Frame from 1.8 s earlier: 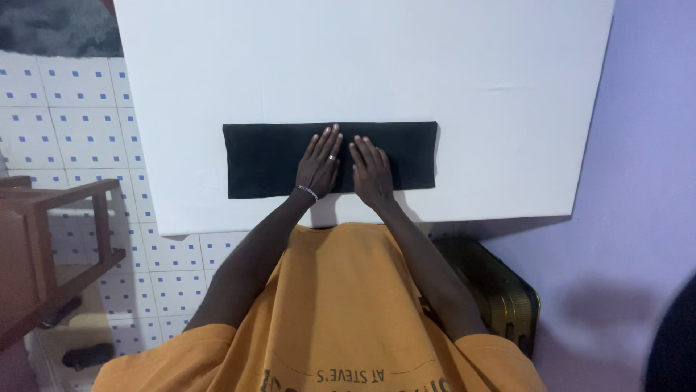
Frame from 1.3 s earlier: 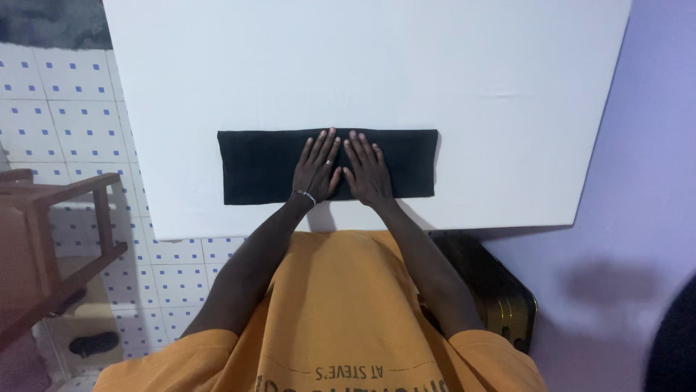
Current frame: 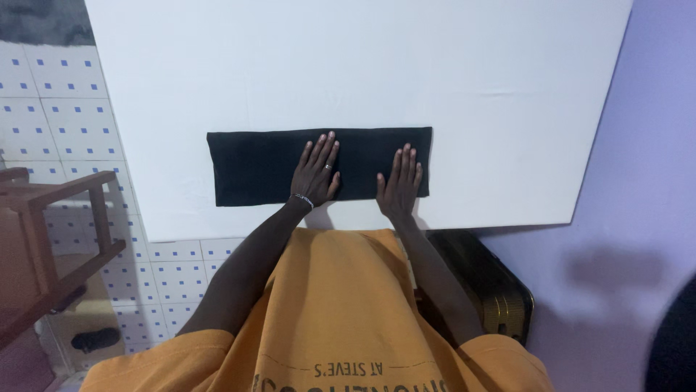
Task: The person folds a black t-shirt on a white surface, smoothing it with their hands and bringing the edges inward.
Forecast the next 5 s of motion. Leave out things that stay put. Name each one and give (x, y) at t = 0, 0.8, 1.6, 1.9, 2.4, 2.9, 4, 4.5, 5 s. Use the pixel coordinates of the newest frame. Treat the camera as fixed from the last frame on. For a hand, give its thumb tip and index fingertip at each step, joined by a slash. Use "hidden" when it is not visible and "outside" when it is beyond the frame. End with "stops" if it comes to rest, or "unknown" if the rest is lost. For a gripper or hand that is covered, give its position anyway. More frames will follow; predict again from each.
left hand: (337, 174)/(334, 141) (313, 169)/(298, 140) (217, 137)/(214, 143) (214, 136)/(213, 141) (292, 162)/(281, 136) (264, 157)/(235, 133) (299, 176)/(272, 152) (273, 184)/(236, 168) (264, 202)/(228, 189)
right hand: (381, 173)/(401, 151) (369, 164)/(380, 140) (367, 165)/(376, 141) (367, 165)/(377, 140) (366, 166)/(376, 141) (379, 167)/(386, 142) (315, 179)/(325, 152) (387, 189)/(407, 169) (414, 199)/(437, 183)

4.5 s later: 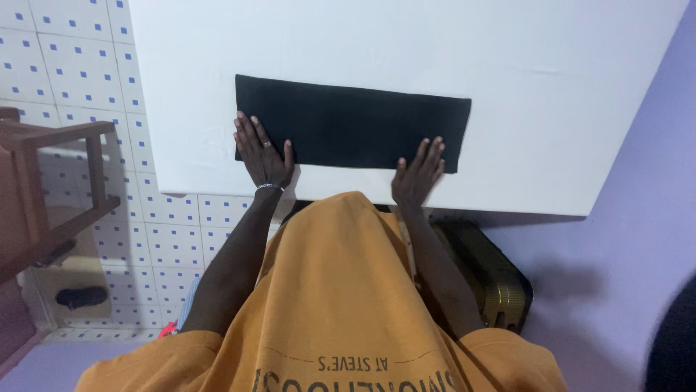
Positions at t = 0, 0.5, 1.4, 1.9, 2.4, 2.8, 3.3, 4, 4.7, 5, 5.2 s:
black t-shirt: (351, 127) (351, 127) (351, 127) (351, 127) (351, 127) (351, 127) (351, 127) (351, 127) (359, 114) stops
left hand: (287, 140)/(252, 116) (276, 157)/(241, 138) (294, 102)/(269, 67) (294, 106)/(269, 66) (300, 108)/(267, 72) (299, 143)/(266, 119) (289, 160)/(256, 135) (267, 150)/(244, 135) (256, 130)/(250, 130) (250, 125)/(247, 122) (249, 121)/(254, 123)
right hand: (403, 158)/(427, 140) (430, 171)/(456, 157) (427, 114)/(446, 91) (426, 117)/(445, 93) (428, 119)/(448, 97) (398, 152)/(429, 138) (409, 164)/(441, 147) (431, 169)/(449, 158) (418, 158)/(431, 144) (418, 162)/(430, 147) (429, 158)/(442, 148)

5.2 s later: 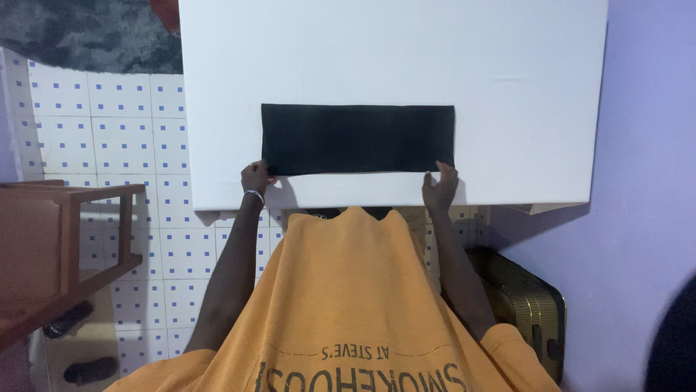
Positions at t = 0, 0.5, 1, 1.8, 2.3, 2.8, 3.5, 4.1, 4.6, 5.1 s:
black t-shirt: (358, 138) (359, 139) (359, 141) (359, 137) (361, 146) (355, 122) (351, 110) stops
left hand: (265, 162)/(269, 164) (266, 170)/(271, 164) (263, 182)/(272, 170) (260, 159)/(259, 151) (235, 147)/(232, 139) (245, 106)/(246, 102) (324, 139)/(320, 112) (347, 149)/(342, 115) (343, 140)/(332, 104) (290, 130)/(265, 105)
right hand: (429, 174)/(439, 164) (444, 159)/(459, 159) (448, 163)/(453, 163) (449, 156)/(452, 145) (475, 149)/(478, 145) (453, 105)/(457, 109) (402, 129)/(412, 110) (377, 141)/(385, 114) (386, 137)/(392, 112) (407, 123)/(419, 102)

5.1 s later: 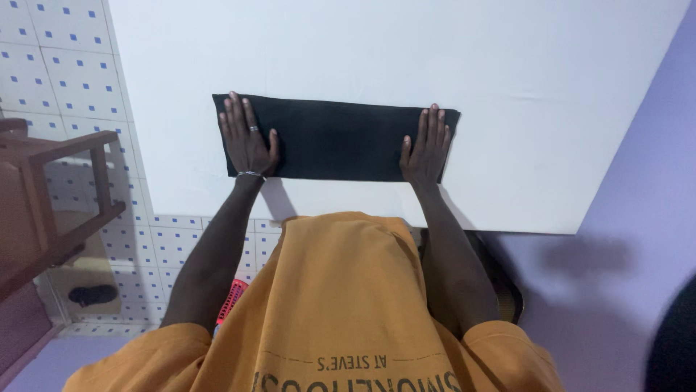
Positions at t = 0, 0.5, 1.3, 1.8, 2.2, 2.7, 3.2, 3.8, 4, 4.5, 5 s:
black t-shirt: (335, 140) (335, 140) (335, 140) (335, 140) (335, 140) (362, 142) (364, 152) (364, 158) (371, 160) (385, 146) (389, 141)
left hand: (271, 129)/(241, 99) (260, 125)/(227, 94) (302, 169)/(282, 139) (286, 176)/(266, 150) (276, 177)/(258, 154) (278, 147)/(264, 147) (281, 130)/(270, 134) (286, 131)/(284, 128) (301, 134)/(297, 127) (344, 139)/(330, 111) (320, 129)/(312, 100)
right hand: (408, 135)/(426, 112) (406, 137)/(422, 110) (332, 172)/(336, 149) (281, 200)/(287, 168) (275, 198)/(292, 163) (291, 190)/(308, 156) (321, 138)/(323, 121) (334, 124)/(321, 115) (338, 121)/(321, 113) (342, 124)/(338, 124) (345, 131)/(354, 100)

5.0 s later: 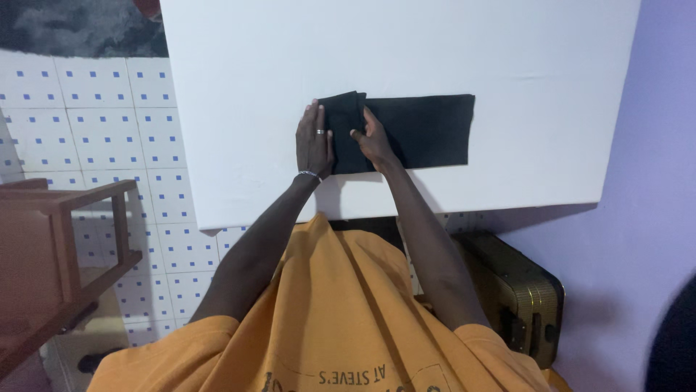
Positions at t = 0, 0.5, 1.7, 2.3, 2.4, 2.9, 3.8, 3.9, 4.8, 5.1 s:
black t-shirt: (394, 132) (389, 132) (383, 117) (383, 117) (383, 117) (383, 117) (383, 117) (383, 117) (384, 129) (382, 130)
left hand: (327, 132)/(318, 106) (342, 143)/(334, 110) (351, 142)/(350, 105) (328, 133)/(319, 101) (328, 133)/(319, 102) (326, 136)/(317, 101) (329, 171)/(326, 140) (329, 176)/(327, 145) (309, 139)/(308, 134) (309, 137)/(310, 140)
right hand: (350, 133)/(357, 105) (361, 122)/(356, 95) (342, 174)/(349, 145) (332, 137)/(341, 109) (332, 138)/(342, 109) (329, 135)/(340, 107) (332, 172)/(346, 144) (333, 174)/(347, 146) (327, 157)/(337, 130) (325, 158)/(339, 128)

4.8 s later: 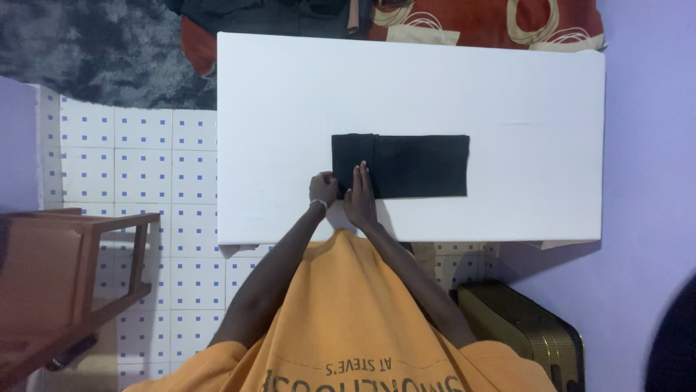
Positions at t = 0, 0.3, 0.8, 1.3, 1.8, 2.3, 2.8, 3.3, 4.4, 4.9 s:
black t-shirt: (400, 166) (399, 166) (396, 170) (374, 176) (373, 180) (375, 179) (377, 177) (369, 176) stops
left hand: (334, 176)/(333, 173) (334, 175)/(334, 178) (341, 175)/(334, 175) (324, 189)/(318, 184) (335, 190)/(321, 186) (354, 198)/(351, 190) (351, 196)/(343, 170) (351, 187)/(346, 162) (344, 174)/(342, 148) (350, 176)/(344, 149)
right hand: (350, 190)/(360, 167) (348, 192)/(361, 166) (352, 186)/(364, 166) (339, 191)/(343, 176) (336, 174)/(321, 186) (361, 177)/(362, 179) (368, 173)/(375, 163) (356, 188)/(358, 168) (345, 193)/(352, 167) (348, 195)/(355, 172)

